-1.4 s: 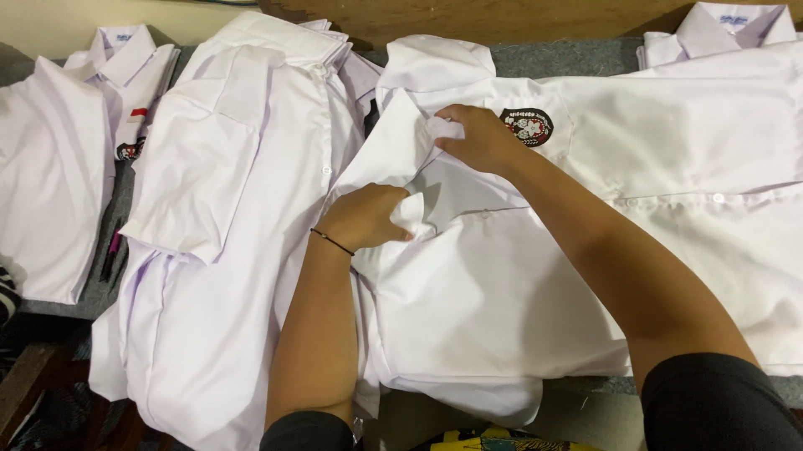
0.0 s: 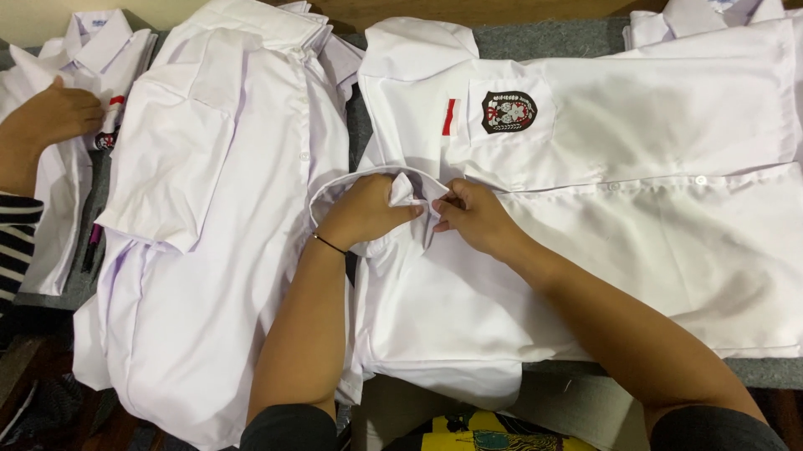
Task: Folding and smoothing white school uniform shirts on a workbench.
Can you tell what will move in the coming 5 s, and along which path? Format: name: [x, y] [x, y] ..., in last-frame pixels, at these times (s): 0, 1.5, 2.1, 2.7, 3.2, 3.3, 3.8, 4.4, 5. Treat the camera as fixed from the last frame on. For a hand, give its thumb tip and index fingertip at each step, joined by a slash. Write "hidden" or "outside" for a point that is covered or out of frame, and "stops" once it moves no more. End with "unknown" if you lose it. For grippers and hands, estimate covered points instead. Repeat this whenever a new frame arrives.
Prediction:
left hand: [424, 212]/[402, 211] [422, 198]/[422, 182] [427, 192]/[426, 183] [431, 184]/[422, 185] [414, 194]/[394, 201] [419, 177]/[420, 168] [401, 210]/[418, 190] [413, 190]/[425, 185] [417, 199]/[423, 195]
right hand: [442, 205]/[437, 204] [432, 194]/[436, 195] [436, 200]/[440, 195] [446, 193]/[444, 190] [441, 191]/[443, 187] [443, 189]/[445, 186] [435, 195]/[436, 204] [439, 188]/[437, 180] [438, 190]/[435, 192]

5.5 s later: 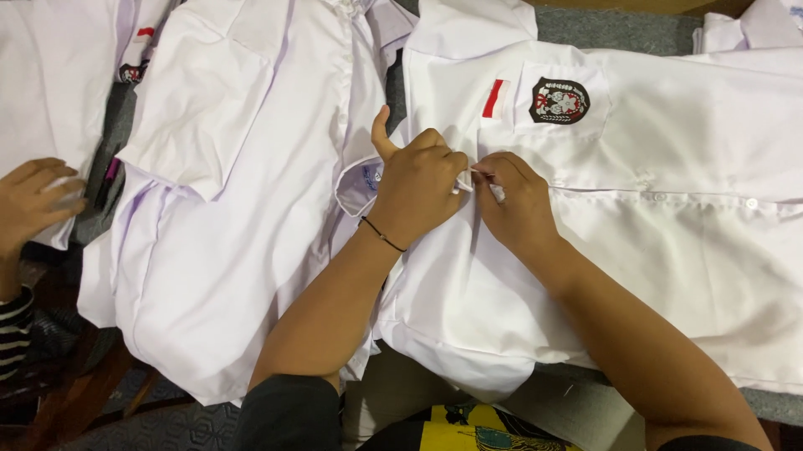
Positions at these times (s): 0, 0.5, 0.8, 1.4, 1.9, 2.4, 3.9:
left hand: [452, 173]/[460, 170] [450, 175]/[455, 173] [444, 178]/[458, 177] [450, 181]/[463, 182] [458, 185]/[465, 176] [458, 184]/[467, 186] [453, 173]/[467, 173]
right hand: [481, 173]/[478, 170] [478, 170]/[474, 167] [480, 171]/[478, 171] [484, 175]/[488, 184] [484, 171]/[477, 179] [486, 195]/[485, 192] [480, 179]/[479, 179]

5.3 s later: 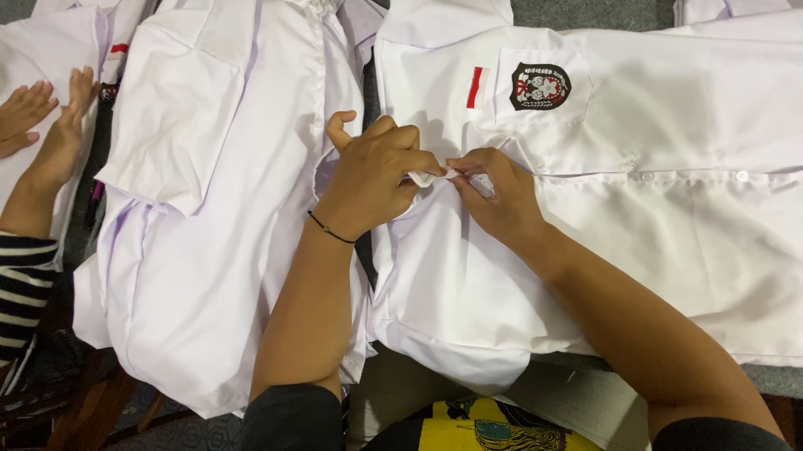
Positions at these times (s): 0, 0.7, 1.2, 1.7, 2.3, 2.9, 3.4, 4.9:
left hand: [406, 176]/[428, 177] [497, 179]/[507, 166] [489, 181]/[505, 127] [468, 180]/[475, 146] [479, 171]/[482, 168] [480, 172]/[480, 170] [483, 164]/[484, 166] [482, 175]/[483, 168]
right hand: [454, 174]/[461, 164] [568, 189]/[567, 170] [595, 178]/[596, 180] [578, 161]/[586, 163] [502, 186]/[505, 178] [492, 175]/[495, 171] [494, 175]/[498, 168] [494, 174]/[496, 159]

